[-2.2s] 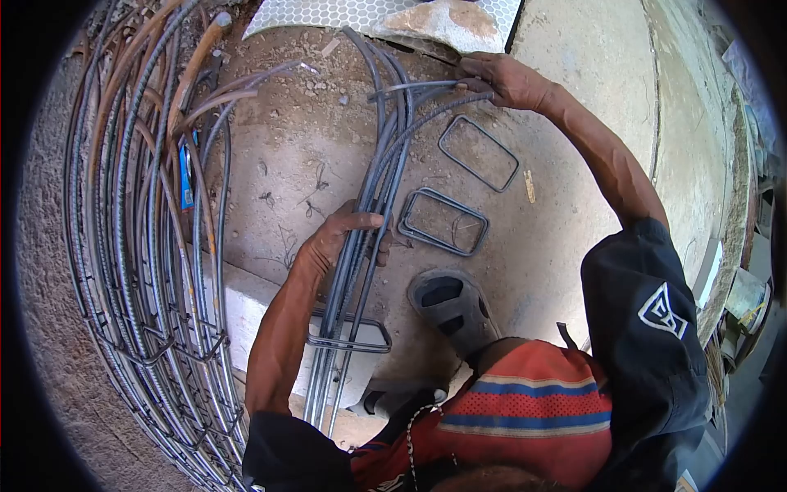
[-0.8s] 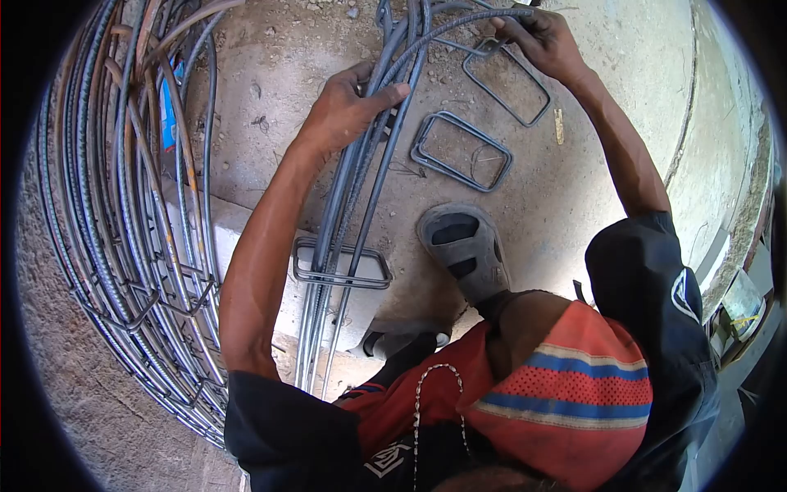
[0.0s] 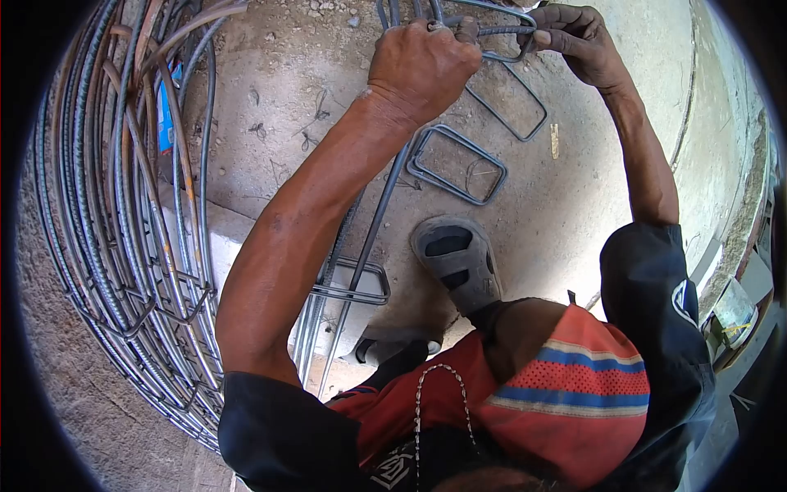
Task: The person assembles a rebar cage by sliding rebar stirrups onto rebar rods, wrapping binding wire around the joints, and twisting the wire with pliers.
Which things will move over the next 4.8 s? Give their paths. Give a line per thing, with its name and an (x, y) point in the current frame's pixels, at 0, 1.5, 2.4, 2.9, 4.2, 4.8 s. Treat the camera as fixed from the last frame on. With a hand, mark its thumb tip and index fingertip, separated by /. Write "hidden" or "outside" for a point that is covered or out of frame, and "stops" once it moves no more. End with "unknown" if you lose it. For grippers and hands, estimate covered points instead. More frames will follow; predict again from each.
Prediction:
bundle of long rebar rods with hooked ends: (344, 246) (336, 247) (321, 332) (321, 332) (301, 363) (307, 377)
rectangular rebar stirrup: (480, 27) (479, 25) (356, 272) (346, 263) (346, 263) (327, 285)
rectangular rebar stirrup: (350, 284) (350, 284) (350, 284) (350, 284) (350, 284) (323, 306)
pair of rectangular rebar stirrups: (352, 278) (352, 278) (352, 278) (352, 278) (352, 278) (323, 301)
rectangular rebar stirrup: (505, 98) (505, 98) (505, 98) (502, 119) hidden hidden
left hand: (447, 49)/(471, 25) (453, 40)/(454, 36) (331, 295)/(314, 280) (310, 410)/(297, 400) (298, 400)/(278, 388) (309, 424)/(305, 391)
right hand: (533, 36)/(529, 30) (527, 40)/(527, 29) (466, 186)/(475, 154) (502, 163)/(504, 148) (419, 271)/(410, 253) (338, 325)/(346, 314)

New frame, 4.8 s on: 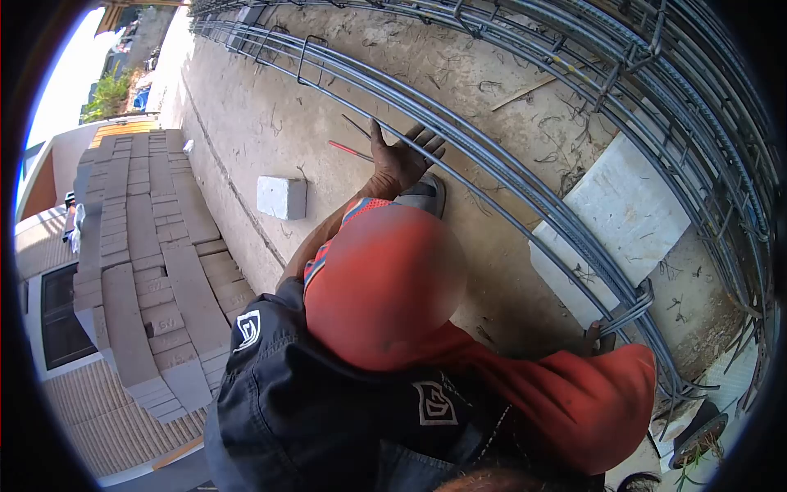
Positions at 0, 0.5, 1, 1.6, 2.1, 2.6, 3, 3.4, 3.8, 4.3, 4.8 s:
bundle of long rebar rods with hooked ends: (424, 121) (452, 143) (454, 128) (423, 102) (429, 103) (429, 103) (429, 103) (429, 103) (444, 125) (438, 132) (456, 127)
rectangular rebar stirrup: (630, 316) (638, 319) (610, 258) (506, 153) (490, 160) (484, 145) (493, 151) (554, 214) (564, 230) (599, 252) (603, 250)
rectangular rebar stirrup: (622, 309) (631, 306) (589, 225) (437, 121) (437, 121) (405, 97) (394, 92) (401, 94) stops
pair of rectangular rebar stirrups: (626, 312) (634, 308) (595, 228) (446, 125) (448, 125) (456, 127) (471, 134) (484, 136) stops
left hand: (376, 118)/(428, 127) (417, 82)/(440, 70) (389, 50)/(395, 44) (409, 66)/(441, 53) (417, 151)/(421, 157) (393, 125)/(401, 134) (380, 118)/(385, 123) (423, 169)/(426, 179) (507, 165)/(528, 181) (528, 130)/(543, 136) (532, 129)/(569, 146)
right hand: (613, 326)/(610, 327) (626, 323)/(614, 323) (598, 262)/(577, 264) (475, 154)/(472, 165) (450, 150)/(453, 162) (451, 137)/(456, 147) (467, 148)/(473, 158) (527, 212)/(526, 226) (552, 240)/(549, 248) (587, 261)/(581, 272) (602, 261)/(599, 270)

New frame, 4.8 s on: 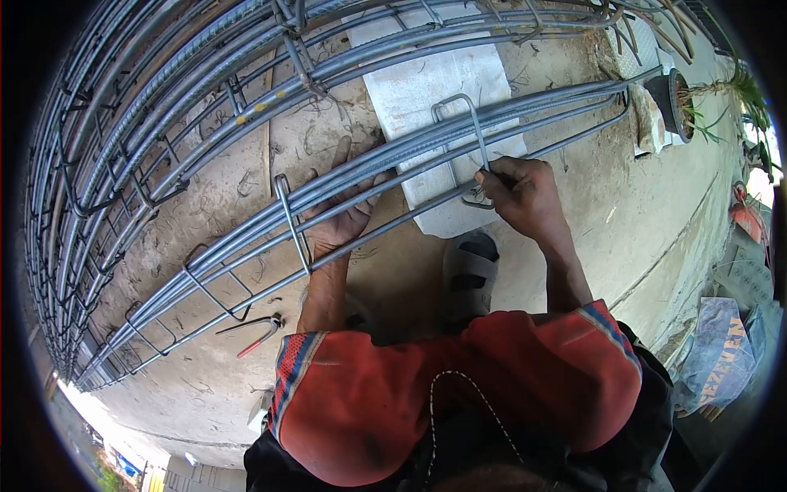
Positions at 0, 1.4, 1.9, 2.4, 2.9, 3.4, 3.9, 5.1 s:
bundle of long rebar rods with hooked ends: (271, 224) (275, 218) (221, 213) stops
rectangular rebar stirrup: (465, 150) (487, 134) (455, 129) (461, 146) stops
bunch of thin binding wires: hidden hidden hidden hidden (124, 355) (151, 330) (156, 327) (219, 364)
left hand: (305, 178)/(343, 143) (340, 180)/(369, 167) (322, 312)/(347, 316) (210, 371)/(205, 370) (135, 331)/(124, 330) (170, 343)/(165, 341) (191, 320)/(192, 326) (274, 388)/(278, 387)
right hand: (483, 175)/(490, 181) (466, 135)/(473, 110) (379, 239)/(378, 195) (375, 328)/(363, 318) (364, 306)/(377, 302) (382, 296)/(393, 292) (418, 292)/(418, 281) (372, 334)/(358, 322)

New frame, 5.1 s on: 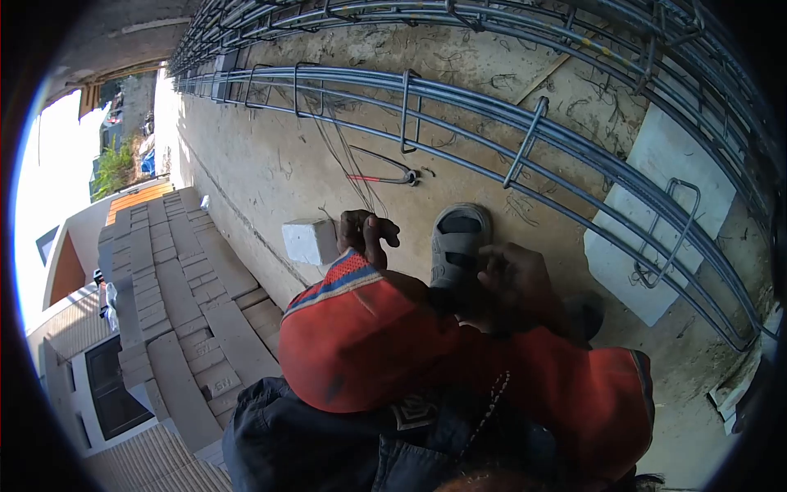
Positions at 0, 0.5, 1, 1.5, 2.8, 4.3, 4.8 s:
bundle of long rebar rods with hooked ends: (455, 108) (455, 108) (455, 108) (496, 123) (531, 133) (488, 131) (514, 152)
pair of rectangular rebar stirrups: (525, 143) (525, 143) (525, 143) (534, 136) (535, 124) (527, 128) (527, 128)
bunch of thin binding wires: (344, 160) (494, 273) (534, 261) (549, 251) stops
left hand: (370, 219)/(372, 221) (469, 278)/(486, 267) (478, 246)/(486, 237) (581, 164)/(593, 153) (606, 175)/(607, 163) (623, 167)/(623, 151) (630, 172)/(650, 164)
right hand: (487, 269)/(488, 251) (523, 272)/(518, 262) (551, 313)/(561, 314) (711, 290)/(724, 271) (725, 309)/(735, 306) (744, 284)/(752, 280) (706, 318)/(725, 317)

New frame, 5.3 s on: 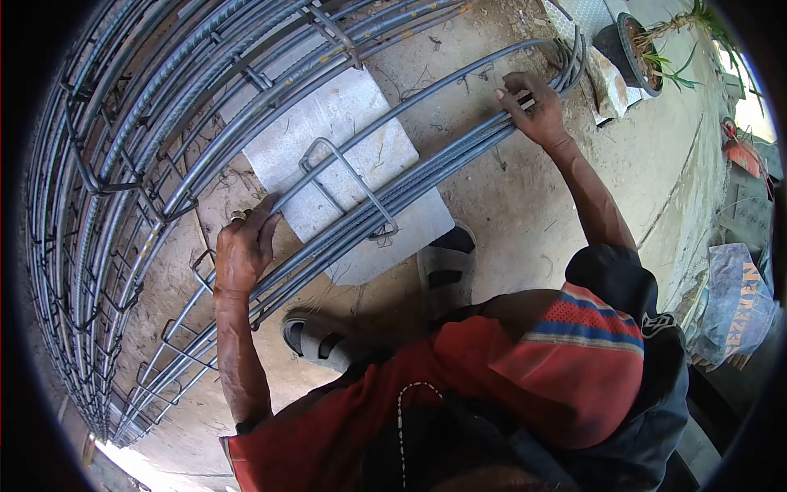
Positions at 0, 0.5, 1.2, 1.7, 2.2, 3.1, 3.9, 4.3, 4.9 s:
bundle of long rebar rods with hooked ends: (234, 301) (215, 329) (215, 329) (203, 338) (202, 338) (203, 346) (206, 334) (199, 342) (245, 318)
rectangular rebar stirrup: (350, 188) (350, 188) (340, 203) (342, 210) (322, 217) (352, 196) (340, 190) (347, 195) (339, 206)
pair of rectangular rebar stirrups: (215, 280) (215, 280) (215, 280) (215, 280) (215, 280) (220, 299) stops
left hand: (275, 218)/(275, 194) (287, 215)/(259, 179) (325, 185)/(292, 152) (321, 188)/(294, 180) (305, 203)/(284, 178) (315, 190)/(307, 161) (315, 168)/(305, 161) (319, 163)/(299, 159) (304, 169)/(292, 165)
right hand: (495, 103)/(503, 85) (500, 62)/(505, 51) (537, 26)/(535, 20) (556, 24)/(554, 10) (548, 21)/(553, 17) (198, 283)/(184, 286) (217, 198)/(192, 172) (367, 119)/(336, 115) (391, 279)/(371, 280)

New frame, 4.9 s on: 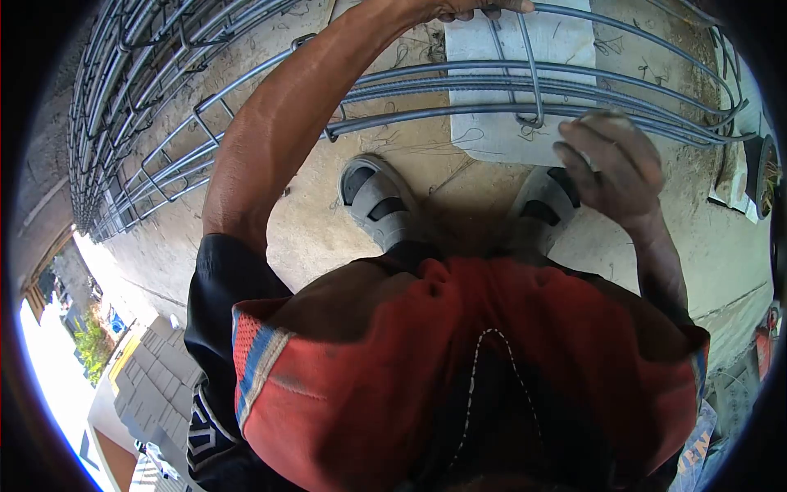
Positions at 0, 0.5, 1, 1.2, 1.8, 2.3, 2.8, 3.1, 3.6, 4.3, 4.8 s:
bundle of long rebar rods with hooked ends: (344, 105) (336, 97) (342, 95) (343, 92) (350, 92) (358, 89) (362, 88) (366, 87) (371, 84) (354, 85) (348, 87)
rectangular rebar stirrup: (519, 68) (520, 66) (519, 61) (519, 58) (524, 58) (528, 59) (537, 59) (534, 62) (522, 64) (517, 62) (521, 57)
piece of binding wire: hidden hidden outside outside outside outside (523, 3) (527, 15) (521, 16) (520, 12) (524, 4)
left hand: (529, 7)/(504, 2) (524, 5)/(496, 5) (494, 11)/outside (494, 7)/outside (499, 13)/(491, 4) outside/(504, 9) (524, 8)/(502, 14) (529, 6)/(501, 15) outside/(500, 5) (497, 12)/outside outside/(504, 9)
right hand: (557, 152)/(548, 134) (458, 206)/(454, 195) (628, 48)/(609, 18) outside outside outside (547, 28)/(541, 3) (539, 32)/(532, 26) (522, 24)/(519, 19) (531, 35)/(529, 25) (551, 46)/(542, 17)

